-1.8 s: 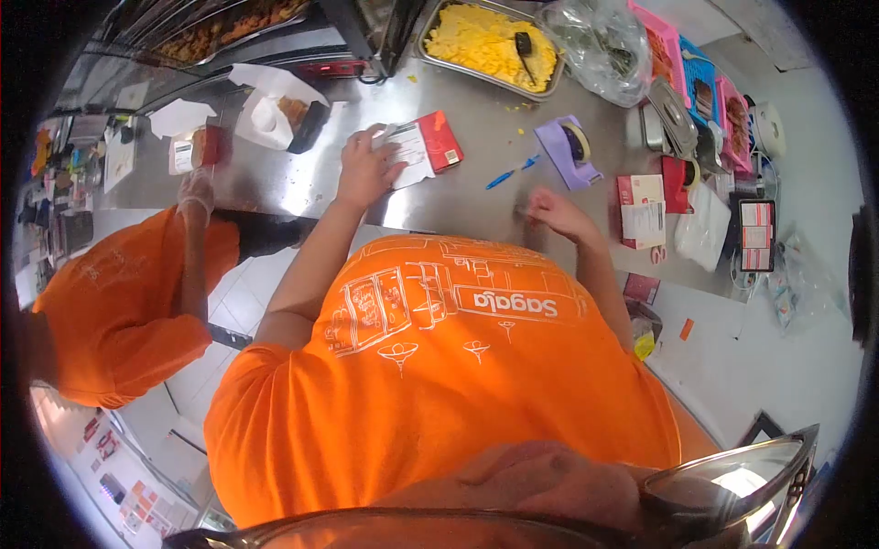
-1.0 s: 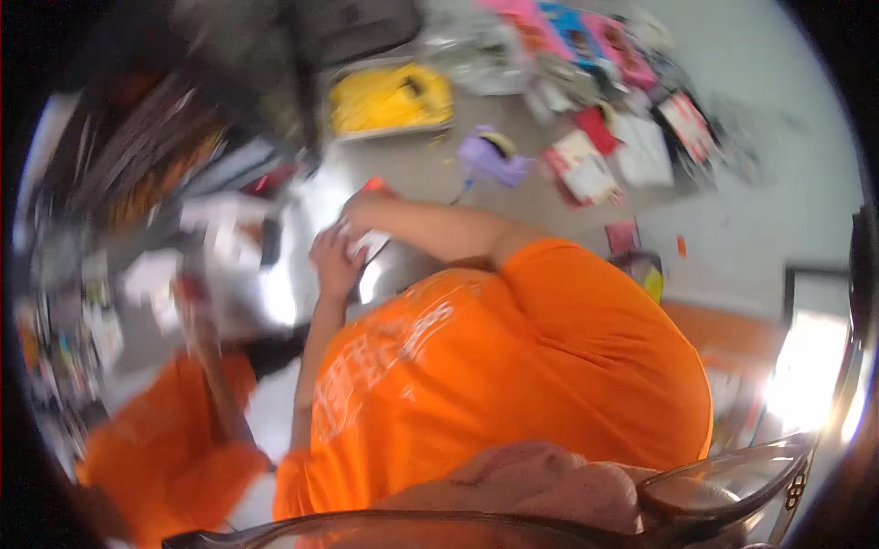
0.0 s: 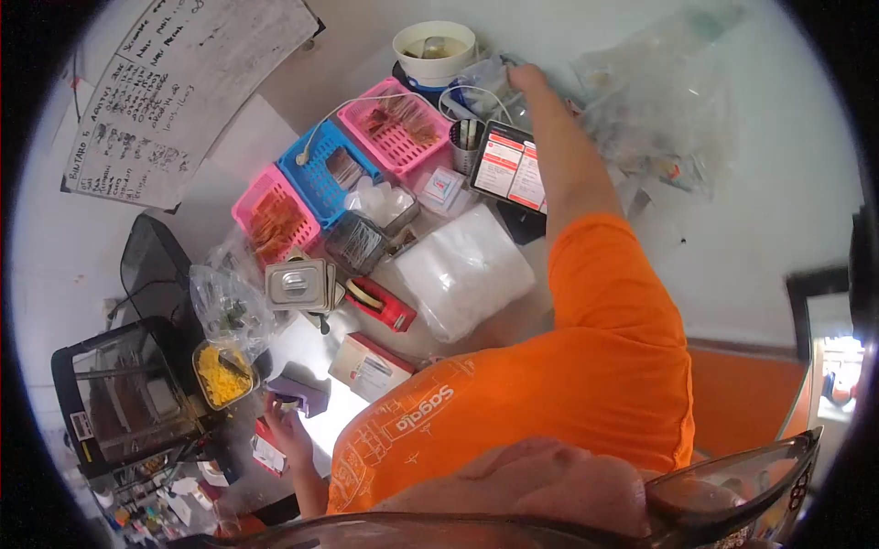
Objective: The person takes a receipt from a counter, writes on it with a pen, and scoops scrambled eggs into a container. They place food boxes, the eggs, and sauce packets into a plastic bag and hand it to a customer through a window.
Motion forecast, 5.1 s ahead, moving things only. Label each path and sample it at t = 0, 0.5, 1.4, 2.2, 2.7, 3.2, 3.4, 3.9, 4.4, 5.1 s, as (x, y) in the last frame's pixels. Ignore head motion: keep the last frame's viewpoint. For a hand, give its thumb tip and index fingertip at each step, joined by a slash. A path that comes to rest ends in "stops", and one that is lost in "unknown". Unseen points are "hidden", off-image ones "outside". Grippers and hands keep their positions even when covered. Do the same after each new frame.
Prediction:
small clear plastic cup: hidden hidden hidden (422, 141) (296, 432) (247, 421) (241, 406) (239, 390) (238, 394) (221, 378)
black serving spoon: (231, 364) (231, 364) (231, 364) (231, 364) (231, 364) (224, 353) (215, 347) (230, 344) (255, 356) (227, 359)
left hand: (288, 412)/(268, 397) (308, 391)/(290, 376) (323, 393)/(317, 380) (331, 374)/(312, 342) (301, 444)/(282, 425) (249, 436)/(247, 421) (240, 418)/(245, 402) (232, 396)/(243, 389) (234, 405)/(243, 395) (225, 387)/(211, 375)
right hand: (508, 79)/(517, 79) (529, 94)/(537, 95) (532, 82)/(551, 82) (402, 122)/(403, 124) (301, 365)/(307, 357) (232, 368)/(233, 357) (218, 360)/(218, 351) (230, 351)/(231, 347) (243, 369)/(248, 371) (224, 388)/(218, 379)

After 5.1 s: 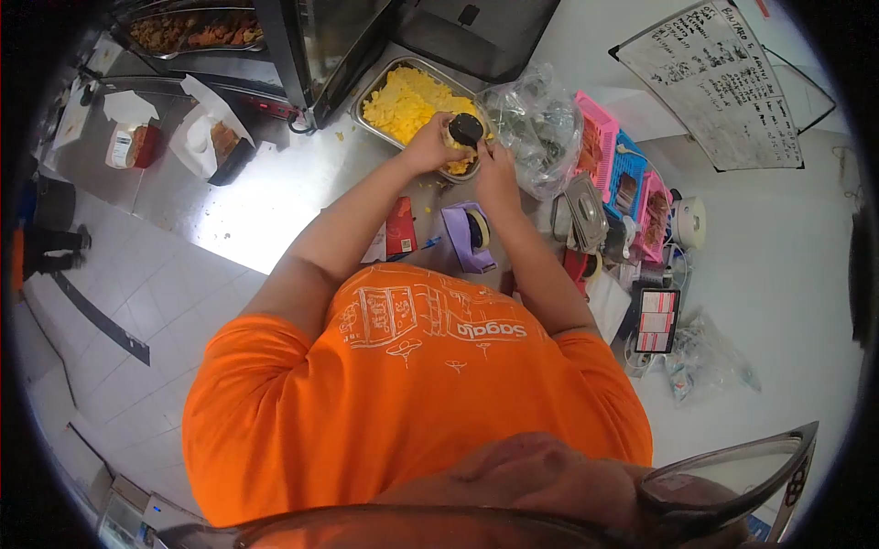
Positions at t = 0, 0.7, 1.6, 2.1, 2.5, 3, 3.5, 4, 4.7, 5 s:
small clear plastic cup: (460, 137) (415, 178) (437, 262) (418, 247) (373, 237) stops
small clear plastic lid: hidden (533, 226) (438, 261) (418, 247) (373, 236) stops
black serving spoon: (467, 132) (441, 106) stops
clear plastic bag: hidden hidden hidden hidden hidden (605, 320) (598, 316) (668, 344) (635, 349) (616, 345)
left hand: (468, 155)/(451, 117) (425, 201)/(417, 155) (439, 283)/(441, 234) (405, 235)/(409, 235) (365, 223)/(361, 221) (400, 234)/(393, 212) (543, 334)/(550, 318) (582, 355)/(581, 338) (625, 342)/(628, 341) (612, 342)/(606, 343)
right hand: (482, 161)/(480, 144) (529, 237)/(534, 230) (442, 278)/(439, 240) (428, 229)/(427, 226) (377, 220)/(383, 217) (606, 324)/(608, 320) (591, 332)/(592, 325) (696, 342)/(688, 335) (661, 353)/(662, 340) (651, 350)/(647, 344)

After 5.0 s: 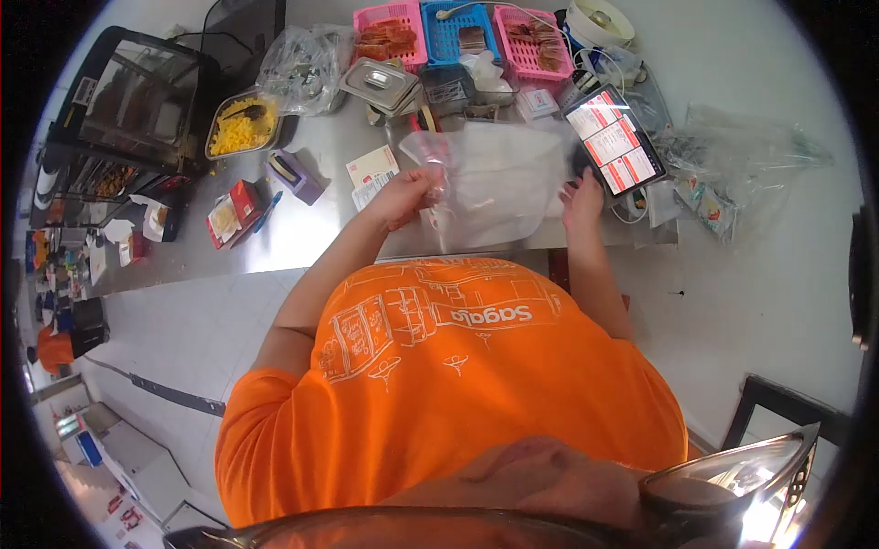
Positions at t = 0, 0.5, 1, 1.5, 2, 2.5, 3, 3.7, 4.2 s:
red food box with receipt: (235, 213) (235, 213) (235, 213) (235, 213) (235, 213) (235, 213) (232, 221) (191, 235) (206, 239)
small clear plastic cup: (224, 217) (224, 217) (224, 217) (224, 217) (224, 217) (208, 213) (192, 196) stops
small clear plastic lid: (222, 217) (222, 217) (222, 217) (222, 217) (222, 217) (207, 212) (192, 195) stops
clear plastic bag: (492, 181) (461, 166) (476, 126) (467, 223) (241, 251) (191, 244) (193, 245) (205, 247) (193, 244)
left hand: (437, 174)/(444, 183) (363, 159)/(362, 159) (379, 66)/(378, 56) (390, 226)/(394, 215) (186, 262)/(192, 257) (170, 279)/(169, 269) (181, 278)/(165, 260) (193, 268)/(177, 240) (180, 274)/(177, 246)
right hand: (591, 169)/(585, 166) (556, 193)/(566, 198) (577, 145)/(579, 143) (539, 246)/(542, 244) (325, 192)/(323, 190) (212, 219)/(200, 201) (218, 232)/(197, 214) (191, 252)/(173, 224) (204, 251)/(184, 242)

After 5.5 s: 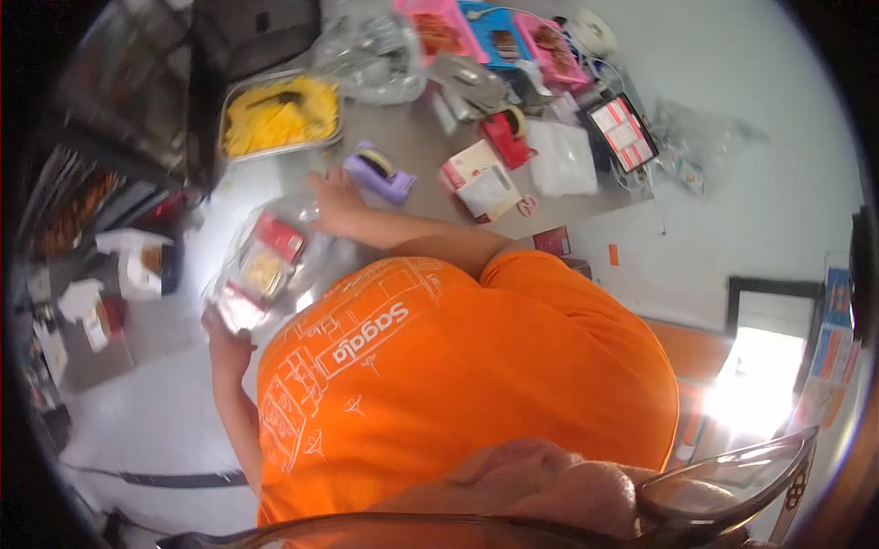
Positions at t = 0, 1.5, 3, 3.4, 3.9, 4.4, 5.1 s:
red food box with receipt: (268, 261) (268, 261) (268, 261) (268, 261) (246, 302) (306, 308) (341, 185)
small clear plastic cup: (264, 269) (264, 269) (264, 269) (264, 269) (246, 309) hidden hidden
clear plastic bag: (268, 261) (269, 257) (264, 274) (270, 255) (239, 297) (271, 268) (311, 210)
sauce packets: hidden (564, 63) (271, 316) hidden hidden hidden hidden
left hand: (237, 332)/(208, 299) (205, 342)/(197, 332) (232, 372)/(221, 339) (206, 366)/(193, 331) (168, 281)/(183, 251) (292, 336)/(314, 326) (297, 207)/(296, 203)
right hand: (311, 224)/(313, 184) (555, 81)/(554, 81) (279, 326)/(273, 319) (308, 209)/(314, 204) (192, 346)/(168, 342) (163, 315)/(146, 310) (398, 151)/(381, 139)

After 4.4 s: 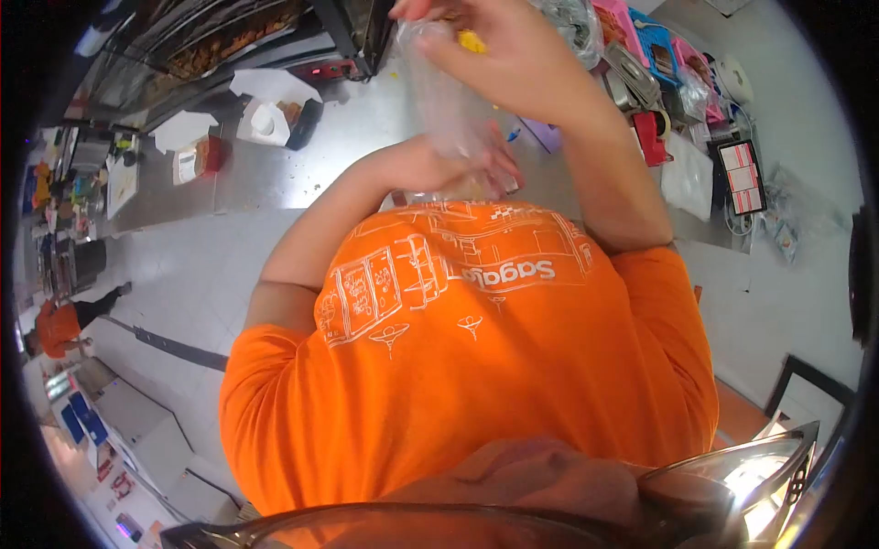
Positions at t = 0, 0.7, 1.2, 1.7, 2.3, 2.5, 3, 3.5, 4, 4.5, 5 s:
red food box with receipt: (474, 172) (522, 102) (456, 167) (446, 172) (439, 180) (439, 180) (439, 180) (439, 180) (439, 180) (446, 172) (440, 140)
clear plastic bag: (457, 124) (488, 109) (455, 165) (441, 179) (444, 187) (449, 186) (452, 179) (444, 171) (445, 168) (446, 160) (438, 123)
thin bag tie: hidden hidden hidden (625, 68) hidden hidden hidden (452, 160) (458, 160) hidden hidden
left hand: (493, 154)/(502, 168) (512, 79)/(511, 77) (486, 155)/(478, 140) (455, 176)/(452, 170) (451, 169)/(457, 158) (448, 170)/(456, 162) (449, 166)/(454, 157) (449, 161)/(447, 161) (451, 167)/(449, 164) (457, 171)/(455, 152) (491, 141)/(474, 112)
right hand: (447, 28)/(438, 14) (593, 85)/(576, 73) (656, 91)/(654, 93) (624, 82)/(617, 81) (461, 162)/(455, 156) (462, 167)/(457, 160) (462, 161)/(455, 153) (460, 164)/(459, 160) (464, 160)/(460, 157) (512, 167)/(509, 166) (661, 177)/(672, 160)

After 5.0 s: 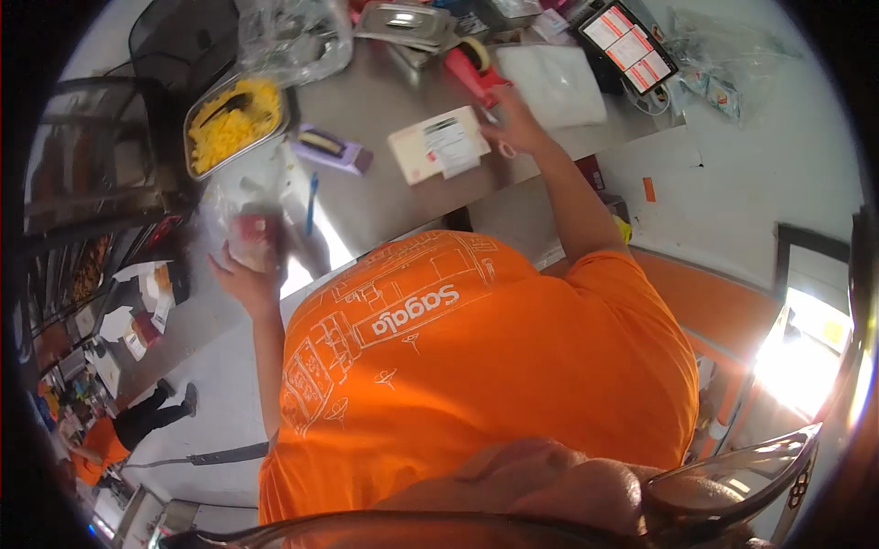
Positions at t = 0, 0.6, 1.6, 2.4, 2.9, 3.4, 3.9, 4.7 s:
clear plastic bag: (247, 226) (245, 250) stops
clear plastic bag: (552, 85) (544, 88) (540, 120) (385, 294) (377, 240) (390, 308) (375, 312) (410, 315)
left hand: (263, 245)/(231, 239) (445, 192)/(446, 179) (474, 140)/(489, 138) (301, 299)/(299, 300) (326, 337)/(325, 337) (326, 350)/(333, 343) (278, 334)/(275, 322) (336, 353)/(341, 349)
right hand: (491, 123)/(495, 93) (563, 95)/(562, 93) (616, 103)/(603, 98) (466, 267)/(475, 258) (491, 265)/(496, 262) (445, 281)/(472, 254) (445, 193)/(444, 167) (478, 251)/(477, 250)

